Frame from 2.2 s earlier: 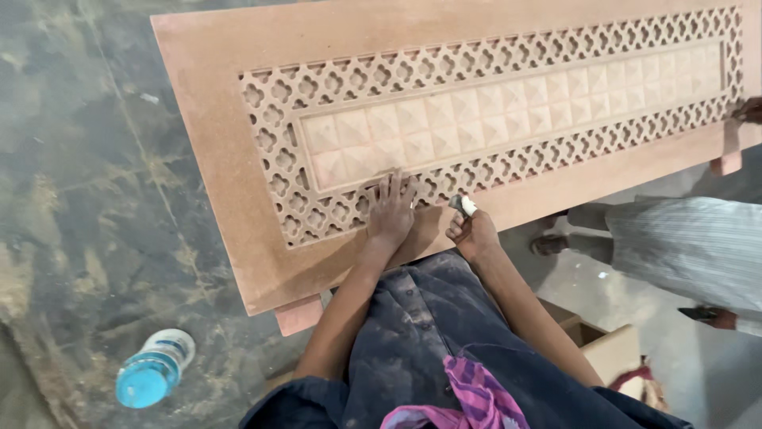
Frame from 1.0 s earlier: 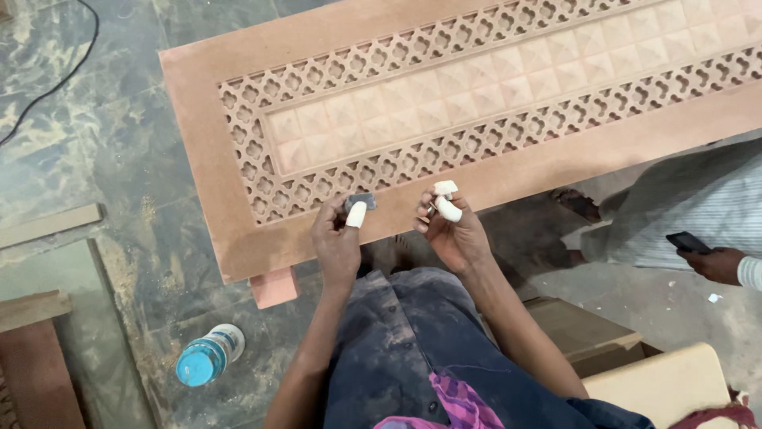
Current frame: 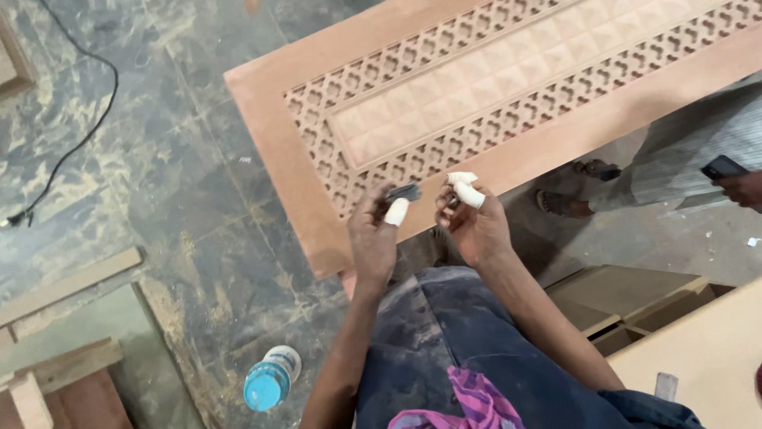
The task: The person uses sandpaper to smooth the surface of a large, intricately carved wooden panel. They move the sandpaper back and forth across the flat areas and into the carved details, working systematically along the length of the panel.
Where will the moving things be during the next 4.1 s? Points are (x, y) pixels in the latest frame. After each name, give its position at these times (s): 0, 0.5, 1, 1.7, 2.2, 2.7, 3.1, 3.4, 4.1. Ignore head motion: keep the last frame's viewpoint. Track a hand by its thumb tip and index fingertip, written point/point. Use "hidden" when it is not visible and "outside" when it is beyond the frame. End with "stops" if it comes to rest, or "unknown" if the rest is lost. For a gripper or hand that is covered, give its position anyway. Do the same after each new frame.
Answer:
small worn sandpaper scrap: (404, 193) (404, 208) (421, 190) (434, 169) (438, 201) hidden hidden hidden hidden
left hand: (399, 205)/(391, 183) (393, 220)/(387, 204) (405, 197)/(404, 180) (432, 189)/(436, 166) (433, 207)/(434, 195) (379, 179)/(365, 170) (391, 174)/(368, 167) (396, 174)/(375, 168) (397, 173)/(374, 165)
right hand: (467, 185)/(453, 181) (424, 213)/(419, 208) (434, 191)/(427, 186) (445, 177)/(438, 169) (453, 203)/(447, 200) (431, 165)/(430, 157) (447, 161)/(444, 156) (456, 158)/(447, 150) (456, 168)/(455, 168)

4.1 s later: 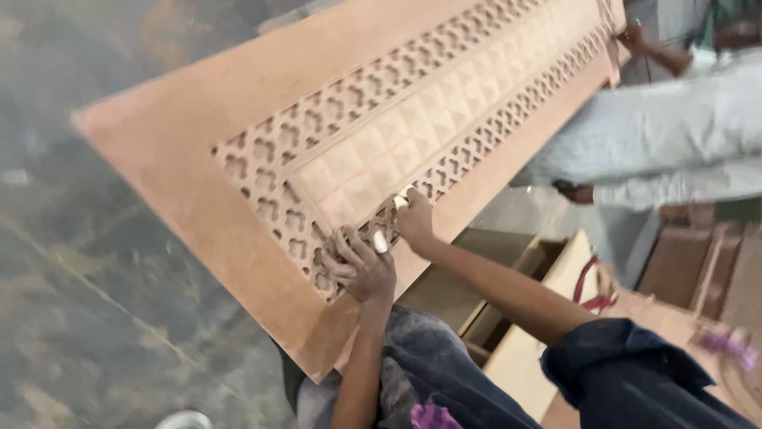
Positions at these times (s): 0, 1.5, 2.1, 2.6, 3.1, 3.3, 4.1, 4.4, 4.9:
dark grey printed sandpaper piece: hidden hidden (646, 47) (646, 47) (646, 47) (646, 47) (646, 47) (638, 35) (644, 30)
left hand: (376, 235)/(345, 228) (368, 254)/(341, 233) (374, 262)/(355, 248) (418, 220)/(400, 201) (426, 218)/(409, 197) (424, 215)/(407, 196) (490, 152)/(472, 135) (508, 139)/(490, 104) (509, 129)/(488, 97)
right hand: (408, 205)/(407, 205) (504, 384)/(508, 399) (582, 188)/(580, 184) (619, 134)/(605, 125) (611, 152)/(592, 144) (610, 146)/(598, 141) (598, 62)/(592, 62) (598, 47)/(596, 49) (586, 51)/(589, 51)

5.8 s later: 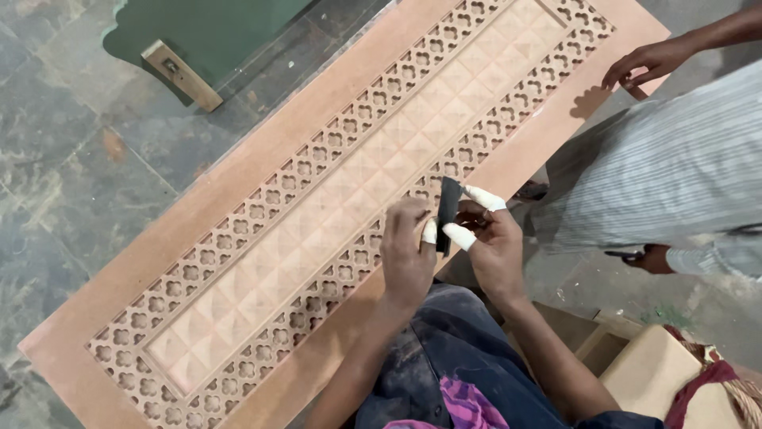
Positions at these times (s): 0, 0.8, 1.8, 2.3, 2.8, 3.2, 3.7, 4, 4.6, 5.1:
dark grey printed sandpaper piece: (448, 214) (446, 263) (417, 343) (423, 337) (417, 342) (417, 356) (412, 367) (397, 369) (392, 353) (373, 377)
grey sandpaper strip: hidden hidden hidden hidden hidden hidden (410, 304) (405, 301) (398, 296) (387, 294)
left hand: (431, 224)/(431, 208) (443, 244)/(445, 237) (426, 266)/(432, 258) (422, 268)/(432, 253) (411, 264)/(405, 248) (420, 264)/(421, 260) (407, 261)/(412, 257) (402, 258)/(407, 258) (396, 255)/(403, 253) (380, 249)/(386, 252)
right hand: (451, 228)/(465, 188) (464, 264)/(479, 206) (454, 253)/(460, 192) (453, 257)/(457, 200) (450, 262)/(452, 209) (445, 263)/(459, 217) (440, 272)/(454, 216) (440, 272)/(449, 214) (433, 279)/(434, 222) (424, 277)/(430, 216)

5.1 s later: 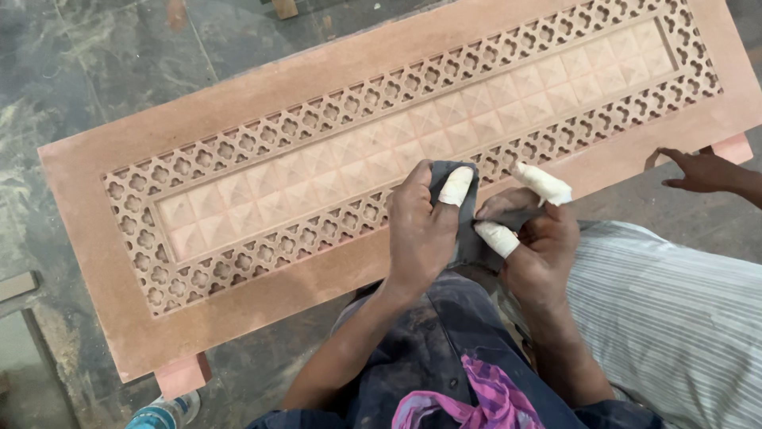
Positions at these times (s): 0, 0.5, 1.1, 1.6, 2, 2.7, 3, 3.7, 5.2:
dark grey printed sandpaper piece: (502, 229) (506, 200) (510, 188) (511, 191) (609, 181) (495, 172) (473, 180) (446, 195) (451, 199)
grey sandpaper strip: (456, 212) (459, 188) (457, 178) (454, 175) (480, 138) (596, 169) (650, 184) stops
left hand: (464, 170)/(464, 177) (462, 171)/(461, 171) (462, 164)/(456, 183) (458, 159)/(452, 177) (475, 134)/(473, 123) (461, 168)/(467, 148) (451, 181)/(453, 154) (436, 187)/(436, 164) (420, 195)/(434, 177)
right hand: (483, 222)/(518, 163) (482, 209)/(508, 161) (479, 223)/(516, 162) (475, 227)/(512, 166) (567, 201)/(609, 145) (496, 201)/(522, 148) (477, 200)/(494, 150) (504, 189)/(489, 154) (474, 189)/(474, 169)

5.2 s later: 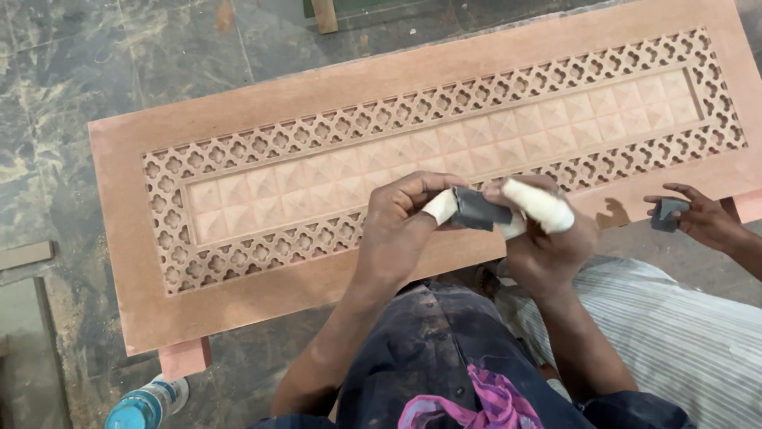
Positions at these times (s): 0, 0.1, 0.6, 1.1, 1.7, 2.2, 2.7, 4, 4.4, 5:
dark grey printed sandpaper piece: (479, 209) (477, 207) (464, 180) (456, 208) (424, 208) (359, 245) (322, 253) (335, 243) (336, 255) (164, 310)
left hand: (449, 201)/(464, 186) (443, 197)/(463, 181) (449, 192)/(445, 161) (445, 191)/(438, 186) (405, 195)/(404, 198) (338, 237)/(342, 239) (297, 248)/(315, 231) (321, 259)/(318, 253) (316, 262)/(313, 256) (159, 345)/(145, 312)
right hand: (502, 201)/(506, 182) (502, 201)/(497, 190) (477, 196)/(492, 159) (463, 190)/(462, 181) (437, 190)/(437, 176) (367, 226)/(363, 216) (323, 255)/(321, 224) (349, 240)/(342, 220) (358, 246)/(346, 222) (195, 309)/(186, 293)

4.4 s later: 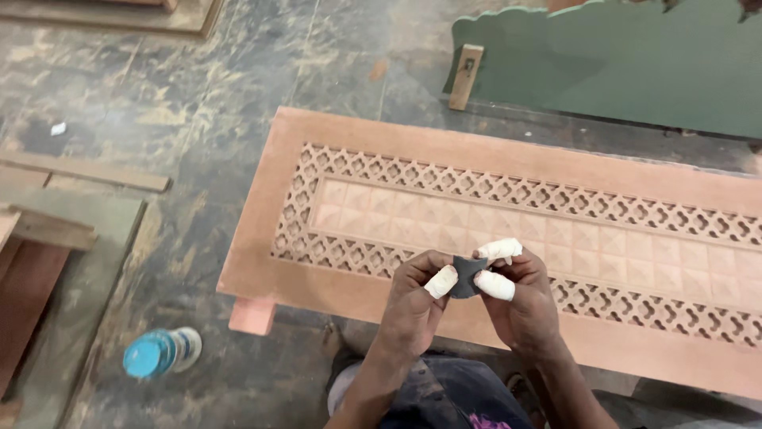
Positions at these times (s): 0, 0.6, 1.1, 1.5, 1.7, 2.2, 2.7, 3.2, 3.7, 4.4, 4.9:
dark grey printed sandpaper piece: (467, 276) (317, 259) (257, 267) (251, 263) (264, 270) (298, 277) (321, 281) (338, 285) (347, 276) (362, 265) (371, 257)
left hand: (450, 274)/(450, 268) (305, 282)/(308, 253) (254, 294)/(257, 256) (244, 288)/(246, 252) (238, 295)/(255, 264) (271, 291)/(281, 286) (307, 322)/(316, 314) (307, 284)/(314, 273) (282, 262)/(286, 256) (297, 261)/(290, 254) (307, 265)/(298, 260)
right hand: (484, 278)/(484, 254) (332, 270)/(336, 253) (258, 286)/(261, 267) (259, 283)/(261, 267) (275, 284)/(273, 272) (283, 308)/(287, 288) (319, 329)/(322, 322) (342, 290)/(339, 281) (360, 289)/(348, 281) (358, 265)/(353, 263) (384, 257)/(374, 258)

